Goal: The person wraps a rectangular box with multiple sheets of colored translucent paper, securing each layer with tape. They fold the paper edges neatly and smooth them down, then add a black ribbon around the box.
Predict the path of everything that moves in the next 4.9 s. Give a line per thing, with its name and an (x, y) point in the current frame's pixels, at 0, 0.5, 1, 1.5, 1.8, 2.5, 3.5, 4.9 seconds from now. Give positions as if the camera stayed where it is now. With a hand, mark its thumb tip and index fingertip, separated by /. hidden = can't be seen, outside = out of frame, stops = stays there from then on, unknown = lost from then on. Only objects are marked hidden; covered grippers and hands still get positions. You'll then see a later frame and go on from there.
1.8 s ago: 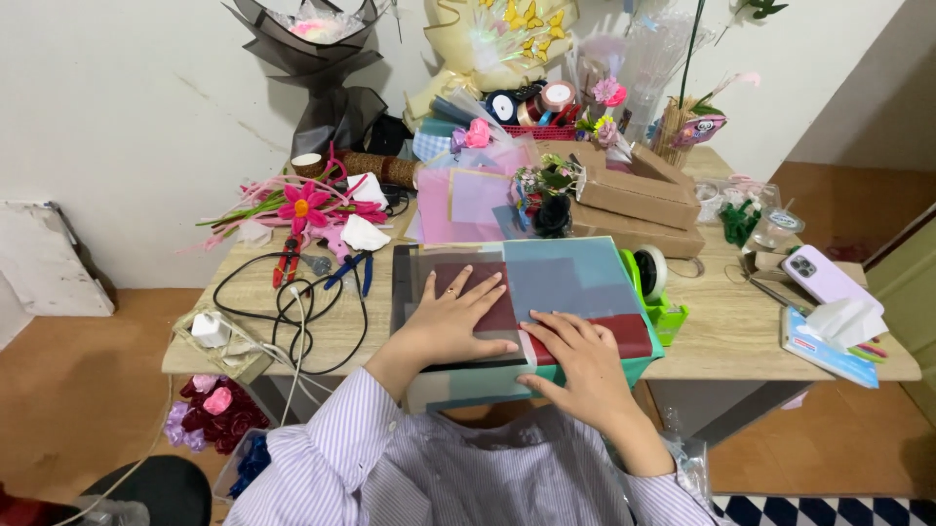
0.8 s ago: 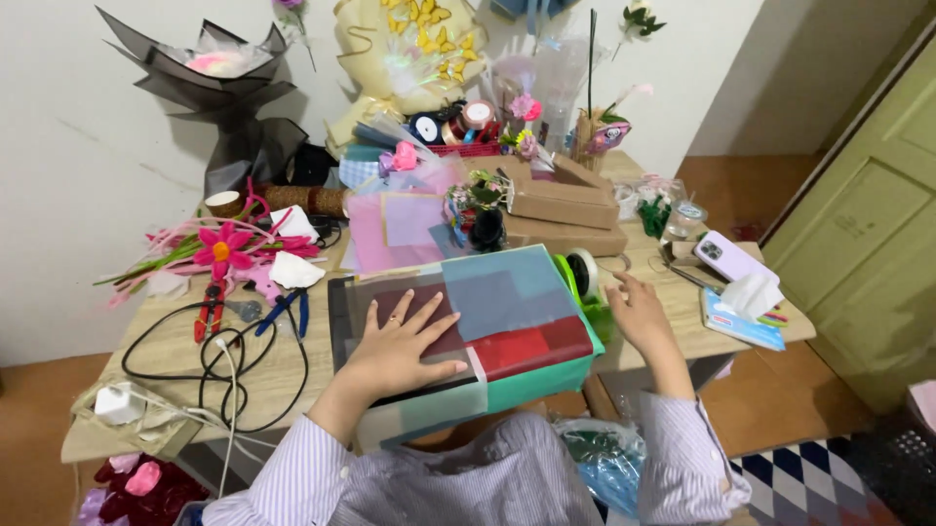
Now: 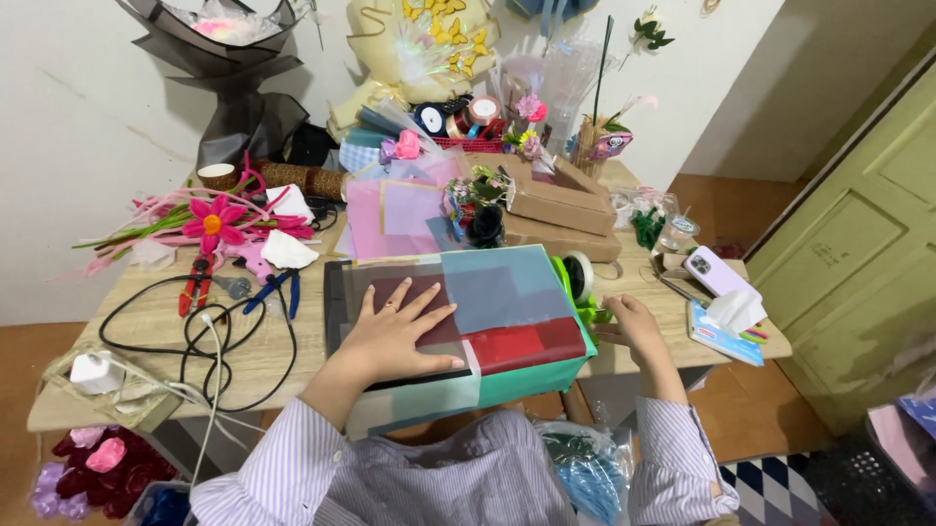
strip of clear tape: (601, 305) (604, 327) (605, 322) (599, 323) (599, 323) (615, 316) (465, 306) (465, 314)
left hand: (462, 366)/(451, 312) (462, 367)/(451, 312) (461, 362)/(449, 309) (460, 360)/(449, 307) (461, 364)/(448, 304) (458, 336)/(445, 299) (460, 331)/(452, 290) (460, 330)/(457, 291)
right hand: (604, 298)/(603, 306) (610, 326)/(605, 336) (608, 324)/(605, 332) (601, 322)/(597, 328) (600, 323)/(596, 326) (627, 312)/(617, 314) (470, 304)/(462, 305) (469, 306)/(465, 314)

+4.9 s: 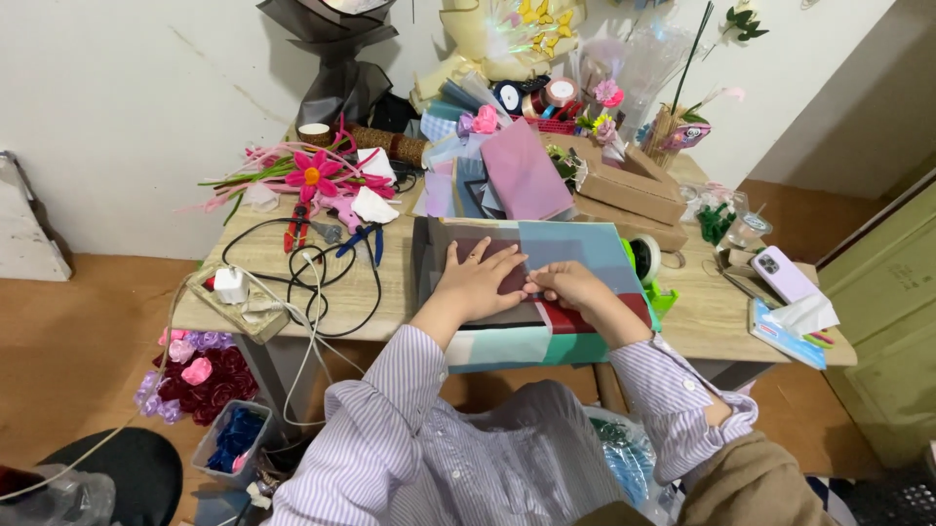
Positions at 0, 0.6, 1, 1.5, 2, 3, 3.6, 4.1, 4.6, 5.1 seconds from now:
left hand: (524, 295)/(523, 260) (523, 296)/(523, 268) (519, 293)/(520, 275) (518, 292)/(521, 274) (520, 294)/(521, 274) (533, 311)/(523, 273) (532, 306)/(541, 290) stops
right hand: (533, 275)/(528, 282) (532, 276)/(527, 286) (531, 279)/(529, 289) (528, 285)/(533, 285) (537, 300)/(543, 287) (652, 287)/(640, 269) (667, 286)/(661, 290) (683, 293)/(679, 303) (669, 301)/(667, 311) (667, 301)/(666, 313)

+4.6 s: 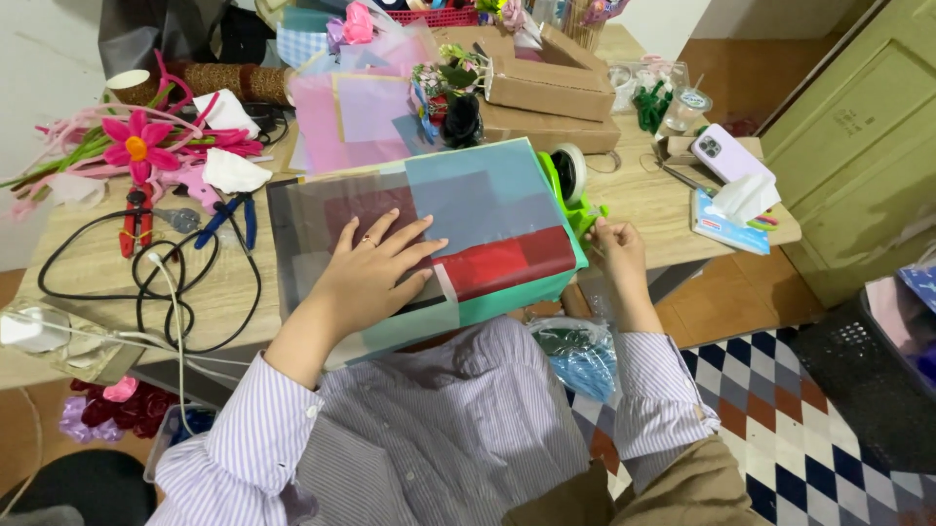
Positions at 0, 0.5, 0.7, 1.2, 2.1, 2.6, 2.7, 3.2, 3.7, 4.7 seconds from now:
strip of clear tape: (598, 218) (598, 221) (598, 221) (600, 223) (596, 227) (594, 232) (585, 250) (561, 241) (452, 241) (444, 241)
left hand: (428, 275)/(440, 249) (428, 275)/(441, 250) (429, 274)/(441, 250) (430, 274)/(441, 251) (429, 275)/(439, 252) (427, 275)/(436, 254) (427, 274)/(435, 253) (426, 273)/(433, 242) (429, 243)/(440, 245) (431, 243)/(437, 245)
right hand: (598, 219)/(598, 229) (597, 218)/(598, 230) (599, 218)/(599, 231) (602, 220)/(602, 232) (602, 223)/(602, 234) (596, 230)/(598, 240) (588, 238)/(593, 248) (568, 235)/(568, 238) (458, 241)/(462, 246) (452, 241)/(456, 252)

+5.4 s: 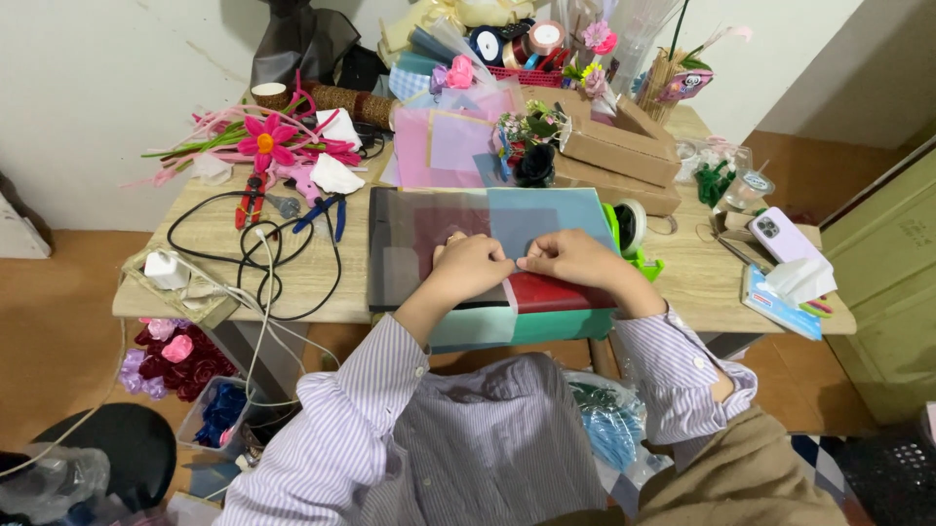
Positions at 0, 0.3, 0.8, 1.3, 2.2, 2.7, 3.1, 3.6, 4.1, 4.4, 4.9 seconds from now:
left hand: (512, 265)/(501, 275) (515, 267)/(501, 278) (519, 272)/(501, 280) (502, 276)/(497, 262) (490, 292)/(497, 269) (443, 280)/(437, 249) (442, 282)/(434, 247) stops
right hand: (522, 266)/(530, 272) (522, 266)/(531, 271) (520, 271)/(530, 273) (529, 274)/(549, 265) (554, 277)/(541, 281) (552, 271)/(537, 271) (526, 261)/(504, 237) (477, 258)/(479, 224) (632, 236)/(627, 217) (649, 248)/(649, 250) (650, 242)/(653, 251)

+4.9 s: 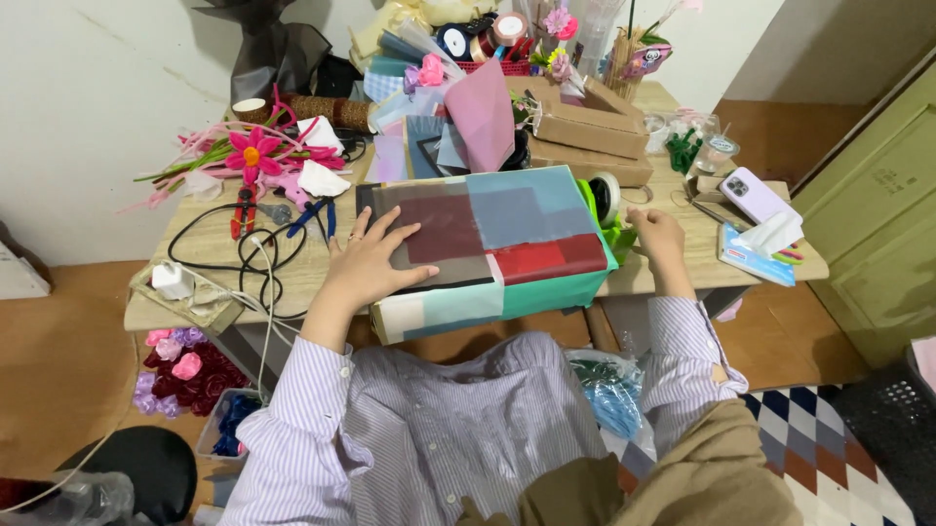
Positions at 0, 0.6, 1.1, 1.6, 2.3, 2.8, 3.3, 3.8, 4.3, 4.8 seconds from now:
strip of clear tape: (627, 218) (631, 245) (619, 250) (621, 250) (620, 265) (621, 207) (419, 176) (425, 180) (409, 183) (409, 183)
left hand: (436, 271)/(420, 230) (435, 271)/(420, 229) (434, 269)/(418, 227) (434, 269)/(420, 227) (435, 269)/(421, 229) (435, 272)/(420, 232) (438, 238)/(420, 226) (425, 181)/(408, 186) (396, 185)/(397, 193) (396, 185)/(390, 188)
right hand: (628, 211)/(631, 220) (636, 244)/(634, 260) (622, 250)/(617, 264) (622, 248)/(618, 259) (623, 263)/(623, 276) (632, 195)/(638, 209) (423, 180)/(431, 184) stops

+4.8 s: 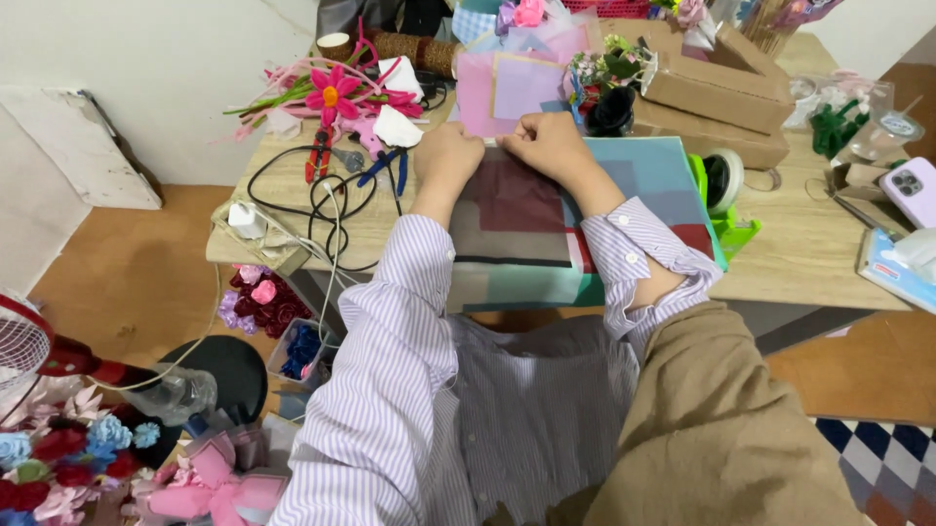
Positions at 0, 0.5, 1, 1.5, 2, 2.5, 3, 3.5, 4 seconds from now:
left hand: (476, 141)/(469, 143) (476, 144)/(466, 143) (468, 143)/(458, 135) (463, 145)/(458, 135) (485, 131)/(454, 128) (472, 153)/(482, 134) (483, 168)/(482, 152) (507, 177)/(501, 152) (461, 205)/(457, 168)
right hand: (500, 142)/(518, 147) (501, 141)/(524, 150) (500, 144)/(523, 151) (500, 144)/(532, 149) (513, 143)/(531, 133) (507, 142)/(525, 133) (512, 141)/(508, 139) (521, 198)/(525, 169) (663, 247)/(660, 204)

